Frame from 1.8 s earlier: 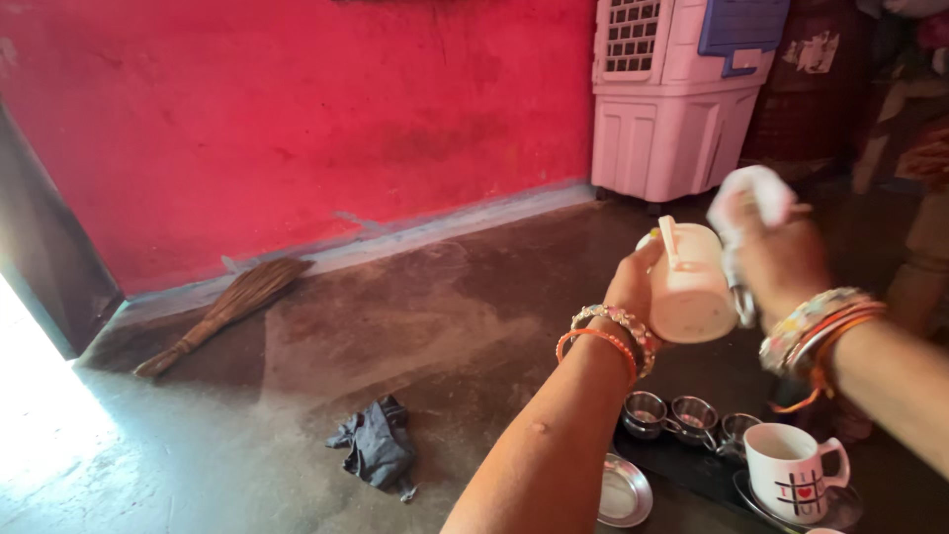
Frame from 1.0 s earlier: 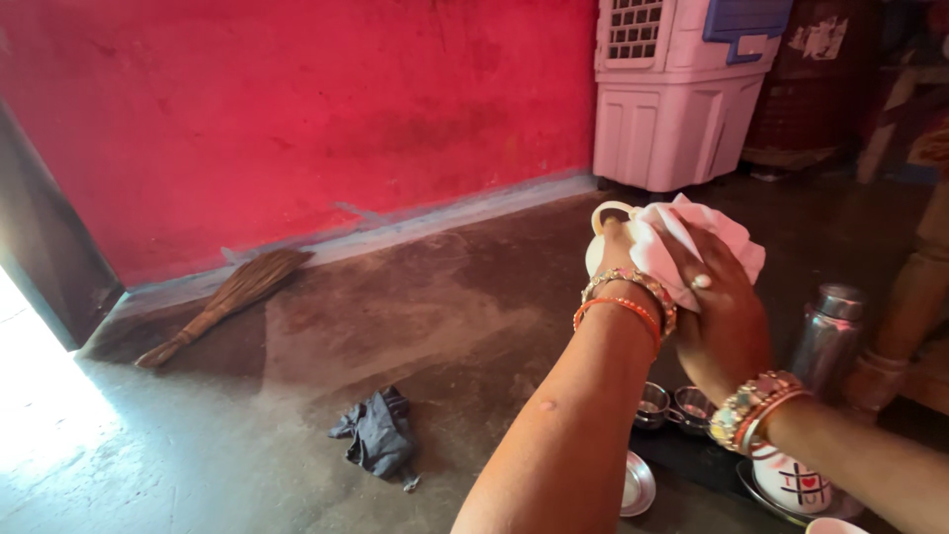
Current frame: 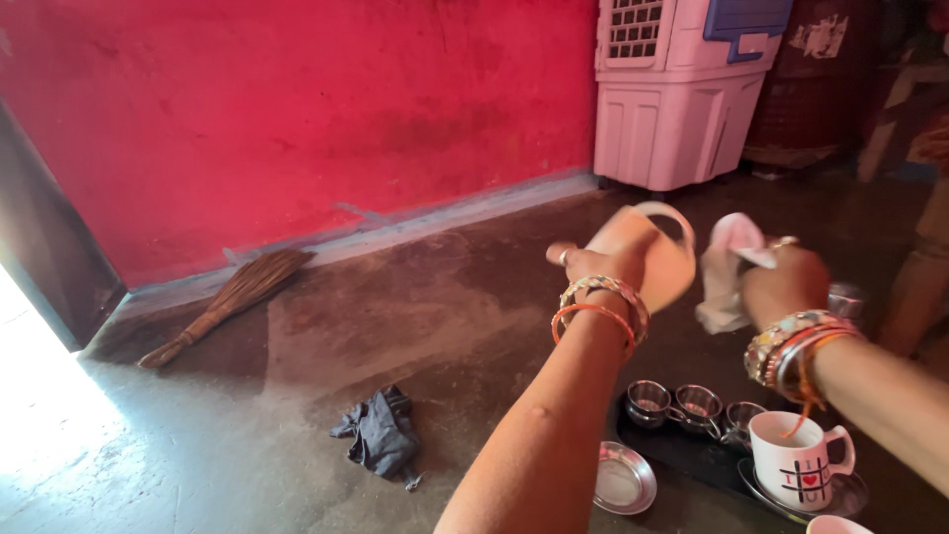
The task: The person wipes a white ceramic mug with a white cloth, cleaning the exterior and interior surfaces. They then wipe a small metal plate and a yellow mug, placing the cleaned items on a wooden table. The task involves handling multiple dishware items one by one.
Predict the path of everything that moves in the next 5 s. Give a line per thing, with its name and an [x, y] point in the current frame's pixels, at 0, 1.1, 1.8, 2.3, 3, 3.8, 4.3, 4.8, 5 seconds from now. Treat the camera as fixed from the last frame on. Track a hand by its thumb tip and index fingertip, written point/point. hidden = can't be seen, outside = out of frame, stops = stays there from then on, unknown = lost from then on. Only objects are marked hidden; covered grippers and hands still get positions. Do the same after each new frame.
plain white ceramic mug: [649, 260] [647, 290] [662, 294] [617, 317] [574, 391] [597, 340] [668, 297] [648, 273] [684, 271]
white cloth: [730, 267] [669, 265] [702, 273] [644, 308] [589, 386] [697, 288] [694, 243] [685, 235] [735, 204]
left hand: [659, 232]/[582, 236] [678, 337]/[648, 251] [649, 327]/[656, 251] [636, 374]/[616, 298] [605, 415]/[565, 367] [620, 327]/[571, 315] [655, 258]/[673, 287] [647, 246]/[663, 268] [661, 242]/[678, 266]
right hand: [758, 270]/[755, 255] [658, 275]/[669, 291] [678, 267]/[677, 297] [617, 320]/[628, 323] [591, 403]/[593, 395] [687, 282]/[696, 281] [674, 255]/[697, 268] [679, 243]/[686, 226] [712, 219]/[715, 233]

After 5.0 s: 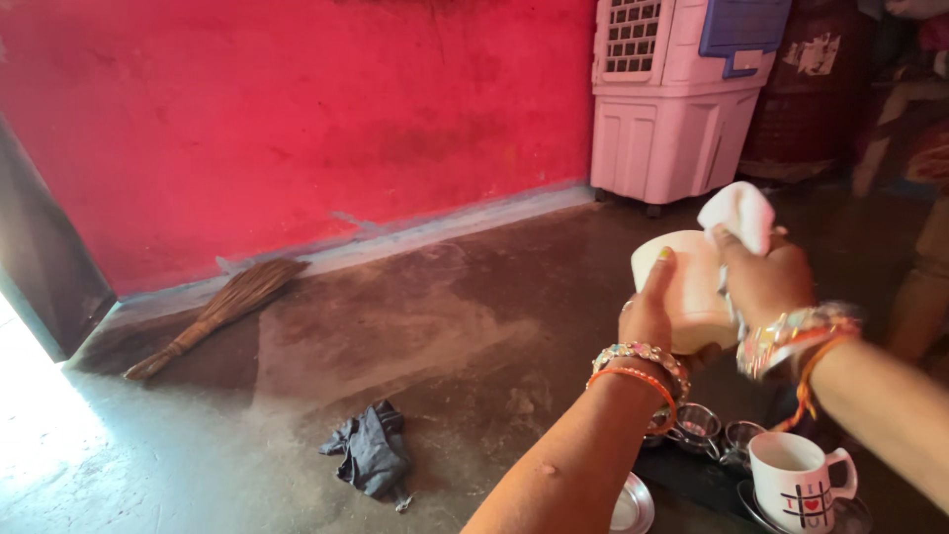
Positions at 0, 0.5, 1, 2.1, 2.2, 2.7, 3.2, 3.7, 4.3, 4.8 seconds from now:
plain white ceramic mug: [685, 288] [659, 274] [668, 296] [665, 249] [646, 268] [644, 296] [658, 309] [669, 293] [622, 279] [658, 302]
white cloth: [738, 220] [712, 215] [729, 243] [721, 193] [668, 223] [650, 263] [654, 268] [704, 265] [696, 282] [695, 284]
left hand: [662, 257]/[678, 281] [636, 245]/[665, 261] [640, 263]/[678, 295] [675, 211]/[674, 234] [655, 217]/[653, 239] [647, 276]/[632, 277] [655, 259]/[647, 288] [664, 248]/[637, 292] [661, 273]/[614, 250] [675, 329]/[661, 262]
right hand: [715, 234]/[718, 248] [690, 236]/[697, 245] [705, 261]/[706, 271] [714, 215]/[720, 195] [689, 240]/[687, 220] [670, 284]/[675, 265] [674, 282]/[679, 259] [702, 276]/[726, 267] [696, 276]/[713, 279] [685, 282]/[693, 332]

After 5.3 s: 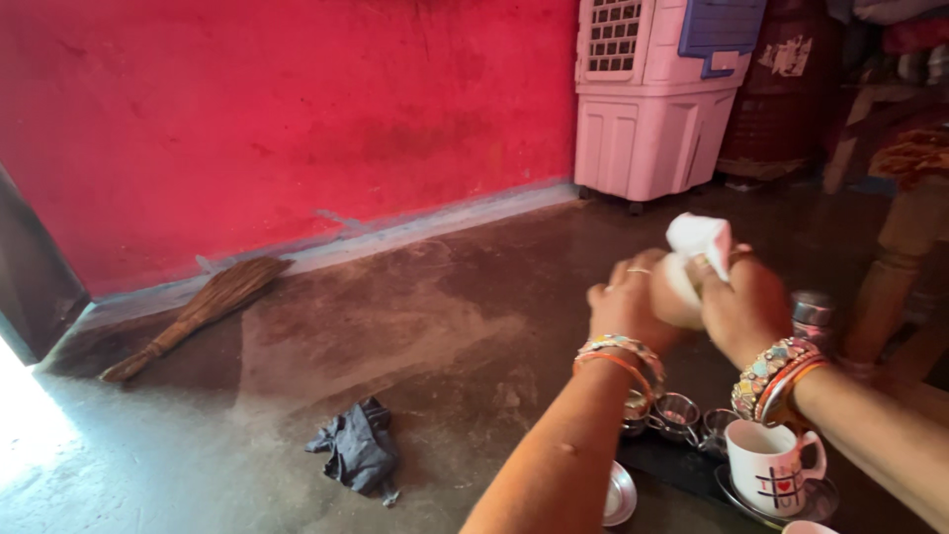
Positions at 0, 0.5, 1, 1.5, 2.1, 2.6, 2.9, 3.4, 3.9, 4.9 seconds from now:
plain white ceramic mug: [672, 292] [669, 298] [664, 286] [660, 290] [671, 296] [660, 304] [660, 292] [665, 292] [678, 296] [672, 354]
white cloth: [698, 246] [710, 270] [728, 266] [724, 270] [732, 280] [717, 288] [721, 276] [723, 275] [737, 275] [733, 311]
left hand: [698, 331]/[665, 252] [652, 335]/[639, 247] [651, 246]/[636, 256] [627, 237]/[628, 254] [672, 265]/[616, 253] [644, 251]/[605, 268] [653, 248]/[609, 264] [653, 255]/[626, 269] [669, 258]/[640, 252] [679, 363]/[666, 358]
right hand: [702, 258]/[717, 258] [669, 265]/[662, 276] [702, 256]/[686, 264] [704, 256]/[676, 264] [706, 267]/[693, 284] [687, 272]/[675, 297] [694, 275]/[688, 297] [695, 270]/[692, 292] [711, 272]/[702, 299] [706, 311]/[710, 328]

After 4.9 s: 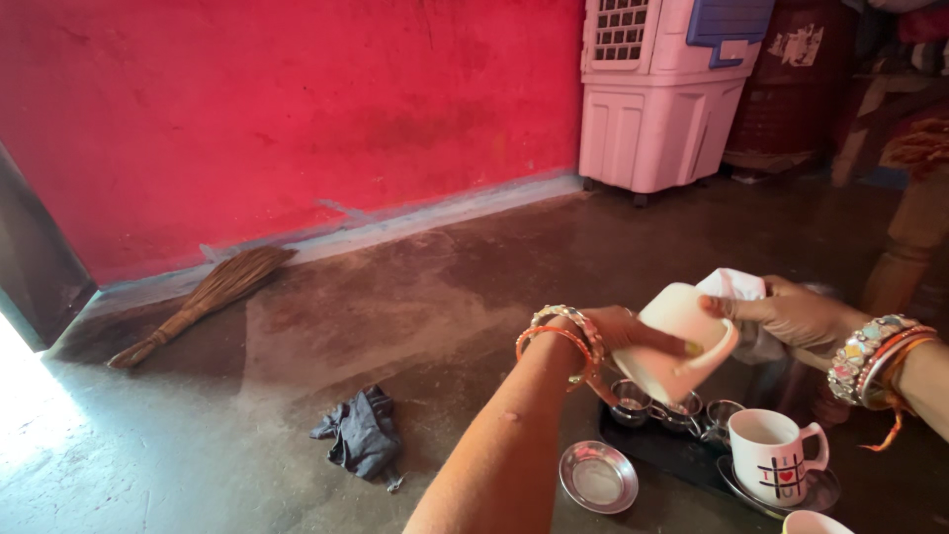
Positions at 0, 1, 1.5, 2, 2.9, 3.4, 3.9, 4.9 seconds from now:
plain white ceramic mug: [675, 341] [660, 273] [650, 273] [642, 275] [630, 270] [627, 260] [616, 257] [621, 268]
white cloth: [737, 298] [717, 249] [704, 278] [685, 235] [652, 259] [657, 258] stops
left hand: [682, 349]/[669, 346] [659, 242]/[643, 262] [668, 249]/[621, 257] [644, 242]/[601, 266] [618, 231]/[580, 264] [625, 225]/[581, 252] [627, 232]/[583, 252] [630, 242]/[584, 229]
right hand: [710, 298]/[713, 316] [707, 246]/[701, 246] [714, 293]/[698, 270] [668, 259]/[687, 211] [664, 272]/[653, 225] [669, 254]/[661, 237] [669, 261]/[656, 246] [668, 270]/[666, 254]

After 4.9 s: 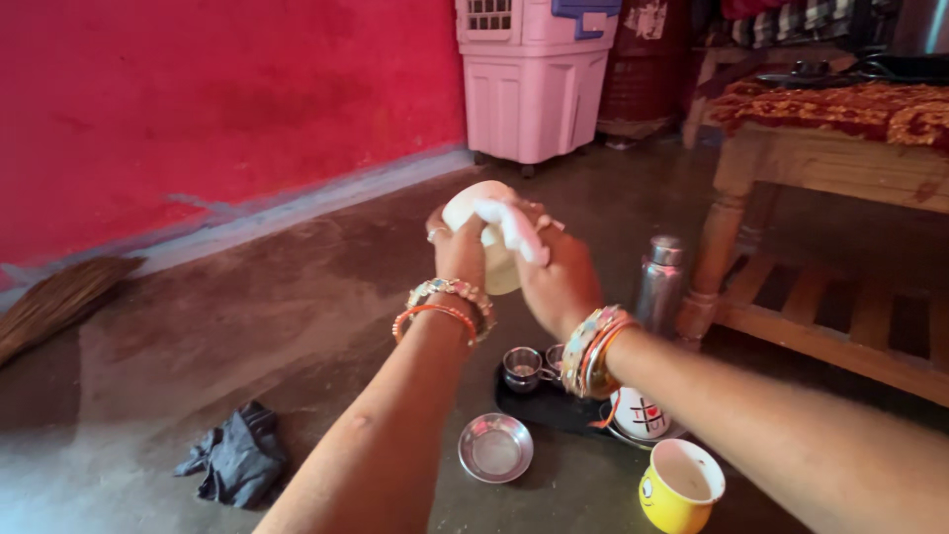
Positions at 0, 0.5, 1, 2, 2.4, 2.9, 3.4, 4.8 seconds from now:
plain white ceramic mug: [486, 234] [502, 250] [516, 258] [514, 217] [532, 222] [507, 219] [516, 255] [524, 237]
white cloth: [513, 227] [565, 223] [544, 249] [590, 207] [575, 202] [579, 205] [545, 251] [590, 202]
left hand: [489, 207]/[449, 198] [533, 276]/[464, 192] [527, 289]/[514, 206] [531, 240]/[539, 192] [497, 199]/[469, 212] [528, 203]/[455, 183] [500, 209]/[472, 234] [508, 191]/[488, 194]
right hand: [521, 232]/[520, 216] [569, 199]/[565, 206] [540, 256]/[540, 260] [566, 195]/[557, 204] [562, 214]/[567, 216] [553, 201]/[545, 205] [532, 249]/[533, 248] [566, 196]/[557, 199]

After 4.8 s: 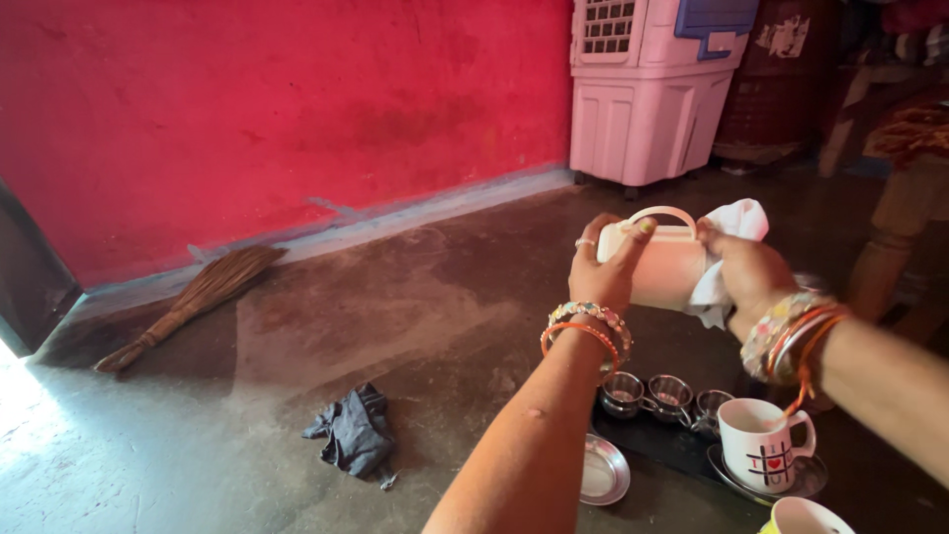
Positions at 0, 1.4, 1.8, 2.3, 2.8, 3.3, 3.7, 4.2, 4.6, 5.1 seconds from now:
plain white ceramic mug: [658, 267] [652, 275] [659, 273] [682, 310] [670, 299] [694, 329] [704, 325] [670, 292] [636, 283] [614, 273]
white cloth: [733, 237] [700, 251] [728, 249] [733, 237] [709, 271] [716, 282] [722, 290] [729, 301] [662, 267] [637, 257]
left hand: [648, 222]/[621, 222] [644, 235]/[610, 246] [659, 246]/[615, 233] [686, 313]/[676, 292] [669, 344]/[668, 255] [681, 375]/[708, 283] [687, 375]/[725, 281] [642, 320]/[678, 248] [626, 251]/[603, 271] [605, 234]/[595, 251]
right hand: [705, 229]/[694, 231] [683, 254]/[683, 260] [697, 235]/[694, 256] [716, 231]/[710, 239] [683, 288]/[677, 290] [665, 347]/[657, 350] [664, 351]/[655, 351] [721, 291]/[713, 283] [666, 263]/[665, 244] [641, 266]/[634, 267]

